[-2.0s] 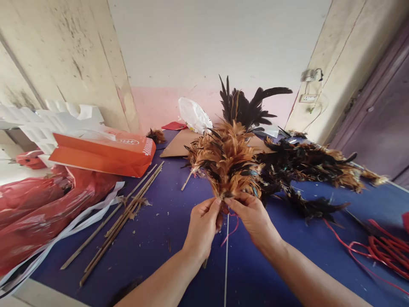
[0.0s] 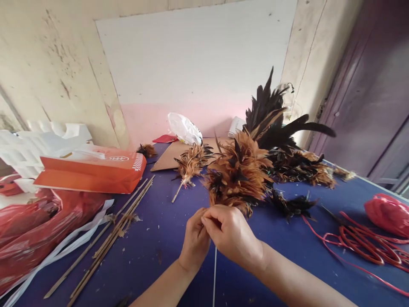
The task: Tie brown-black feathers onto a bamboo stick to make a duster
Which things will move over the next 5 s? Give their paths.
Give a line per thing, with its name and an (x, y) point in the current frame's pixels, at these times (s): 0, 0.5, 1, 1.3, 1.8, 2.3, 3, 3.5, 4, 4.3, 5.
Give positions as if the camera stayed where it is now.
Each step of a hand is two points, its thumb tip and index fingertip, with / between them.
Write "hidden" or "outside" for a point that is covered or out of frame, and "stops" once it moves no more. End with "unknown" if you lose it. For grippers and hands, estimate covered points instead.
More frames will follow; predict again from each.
feather duster on bamboo stick: (243, 169) (229, 168) (226, 169) (218, 172) (210, 169) (205, 164) (195, 167) (195, 169) (193, 168) (191, 167) (187, 163)
short red binding string: hidden (187, 201) (196, 207) (202, 210) (210, 215) (219, 210) (212, 208) (214, 207) (212, 205) (210, 203) (206, 201)
black feather bunch with pale base: hidden hidden hidden hidden hidden hidden (247, 197) (274, 199) (266, 193) stops
dark feather tuft with tan base: hidden hidden hidden hidden hidden hidden hidden (235, 199) (231, 198) (225, 203) (225, 203)
left hand: (214, 216)/(213, 227) (209, 209)/(218, 218) (211, 211)/(217, 219) (206, 204)/(204, 216) (205, 202)/(206, 210) (201, 201)/(204, 204) (195, 197)/(198, 203) (198, 201)/(199, 203) (196, 199)/(198, 202) (193, 197)/(196, 200) (191, 196)/(193, 198)

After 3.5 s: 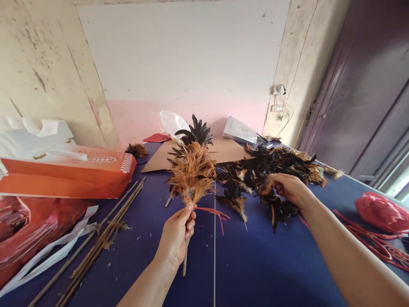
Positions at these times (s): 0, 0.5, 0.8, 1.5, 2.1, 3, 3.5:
feather duster on bamboo stick: (192, 171) (190, 170) (187, 168) (183, 165) (182, 163) (182, 166) (193, 170)
short red binding string: (213, 211) (210, 209) (208, 208) (204, 205) (203, 204) (202, 205) hidden
black feather bunch with pale base: (273, 201) (267, 195) stops
dark feather tuft with tan base: (235, 203) (230, 202) (224, 206) (224, 206) (224, 206) (224, 206) hidden
small tan feather tuft: hidden hidden hidden (239, 174) (237, 174) (234, 167) (199, 195)
left hand: (196, 206)/(196, 208) (193, 203)/(195, 207) (190, 202)/(193, 205) (188, 201)/(189, 202) (186, 200)/(187, 203) (188, 202)/(191, 207) (196, 205)/(202, 208)
right hand: (270, 175)/(269, 179) (238, 215)/(240, 217) (243, 186)/(241, 187) (236, 180)/(237, 185) (238, 171)/(238, 172) (233, 173)/(232, 177) (199, 206)/(203, 213)

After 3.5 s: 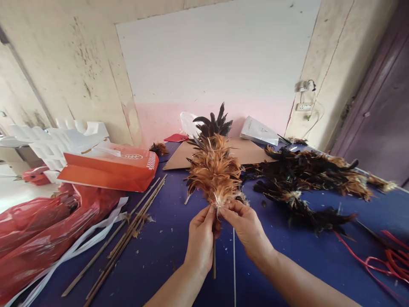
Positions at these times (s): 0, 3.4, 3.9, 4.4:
feather duster on bamboo stick: (214, 171) (279, 174) (240, 168) (228, 169)
short red binding string: hidden hidden (239, 232) (229, 217)
left hand: (218, 206)/(222, 209) (236, 239)/(246, 250) (228, 210)/(227, 222) (223, 207)/(221, 222)

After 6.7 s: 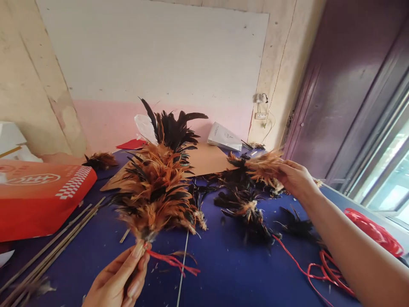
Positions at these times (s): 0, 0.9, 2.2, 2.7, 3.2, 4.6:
feather duster on bamboo stick: (157, 188) (148, 197) (155, 196) (160, 194) (164, 192) (205, 195)
short red binding string: (173, 261) (163, 268) hidden hidden hidden hidden
golden-brown feather tuft: (265, 168) (236, 243) (153, 244) (156, 249) (158, 250) hidden
left hand: (143, 248)/(145, 254) (140, 258)/(145, 263) (141, 260)/(150, 274) (147, 263)/(152, 277) (150, 268)/(153, 277) (162, 281)/(170, 293)
right hand: (275, 164)/(278, 165) (244, 261)/(253, 273) (145, 268)/(154, 273) (146, 272)/(155, 271) (149, 268)/(152, 254) (160, 274)/(161, 291)

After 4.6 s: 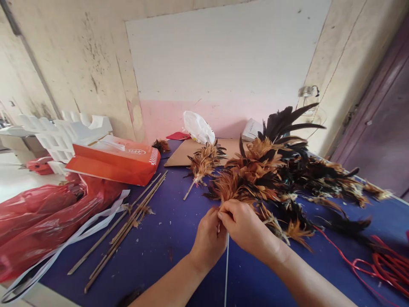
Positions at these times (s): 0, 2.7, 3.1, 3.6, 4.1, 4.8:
feather duster on bamboo stick: (256, 169) (249, 162) (240, 163) (235, 170) (226, 167) (219, 166)
left hand: (223, 218)/(228, 226) (222, 224)/(230, 228) (221, 220)/(228, 221) (219, 203)/(216, 216) (216, 205)/(213, 215) (215, 199)/(214, 211)
right hand: (223, 211)/(224, 221) (225, 216)/(221, 223) (225, 213)/(229, 223) (225, 209)/(226, 212) (226, 203)/(224, 208) (221, 213)/(221, 223)

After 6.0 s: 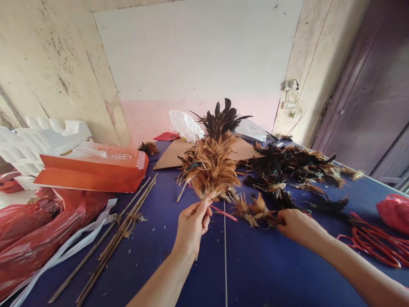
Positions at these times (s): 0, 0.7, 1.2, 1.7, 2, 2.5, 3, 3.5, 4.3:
feather duster on bamboo stick: (214, 162) (208, 162) (215, 163) (218, 163) (219, 163) (217, 162) (218, 161) (235, 164) (219, 154)
short red binding string: (222, 212) (222, 213) hidden hidden hidden hidden hidden hidden (193, 201)
orange-brown feather tuft: (262, 211) (234, 183) (216, 187) (216, 189) (216, 189) hidden hidden hidden hidden
left hand: (210, 201)/(212, 214) (210, 200)/(212, 210) (209, 202)/(212, 213) (211, 202)/(214, 215) (210, 201)/(214, 213) (209, 201)/(210, 214) (208, 203)/(209, 215) (214, 211)/(219, 220) (208, 203)/(213, 205)
right hand: (281, 224)/(284, 227) (229, 203)/(235, 207) (211, 206)/(215, 210) (215, 200)/(215, 205) (214, 201)/(214, 207) (212, 202)/(213, 209) (212, 210)/(214, 223) (214, 208)/(214, 219) (221, 205)/(218, 210)

